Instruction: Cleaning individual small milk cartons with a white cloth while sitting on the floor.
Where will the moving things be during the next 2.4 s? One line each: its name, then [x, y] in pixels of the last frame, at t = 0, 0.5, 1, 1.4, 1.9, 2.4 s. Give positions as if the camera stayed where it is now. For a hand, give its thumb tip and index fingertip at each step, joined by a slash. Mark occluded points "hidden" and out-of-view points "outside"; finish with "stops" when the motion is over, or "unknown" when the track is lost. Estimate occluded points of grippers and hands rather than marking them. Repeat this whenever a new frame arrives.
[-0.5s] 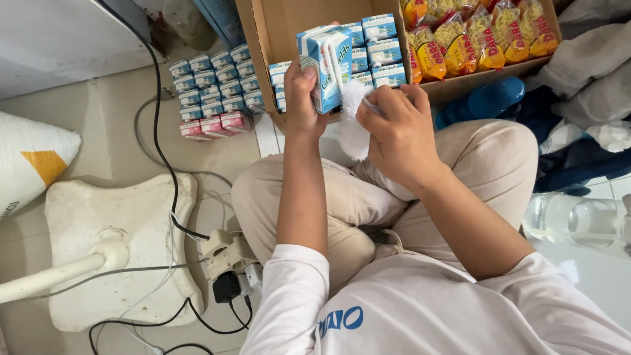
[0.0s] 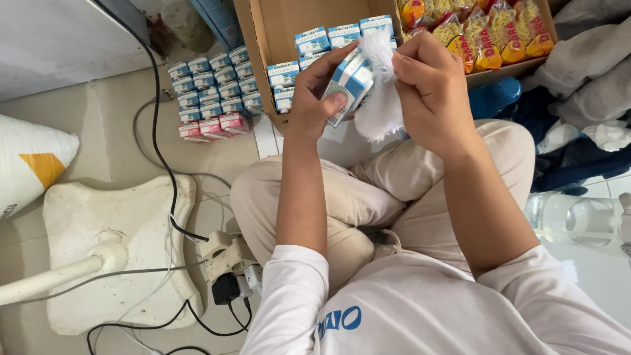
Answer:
small blue and white milk carton: [349, 85] [350, 89] [343, 91] [347, 94] [360, 97] [357, 104]
left hand: [345, 96]/[354, 49] [353, 90]/[359, 42] [351, 90]/[331, 57] [355, 92]/[333, 58] [360, 107]/[343, 64] [364, 114]/[340, 60]
right hand: [399, 61]/[394, 75] [396, 67]/[391, 85] [389, 71]/[371, 74] [397, 68]/[381, 75] [413, 62]/[389, 57] [412, 63]/[376, 82]

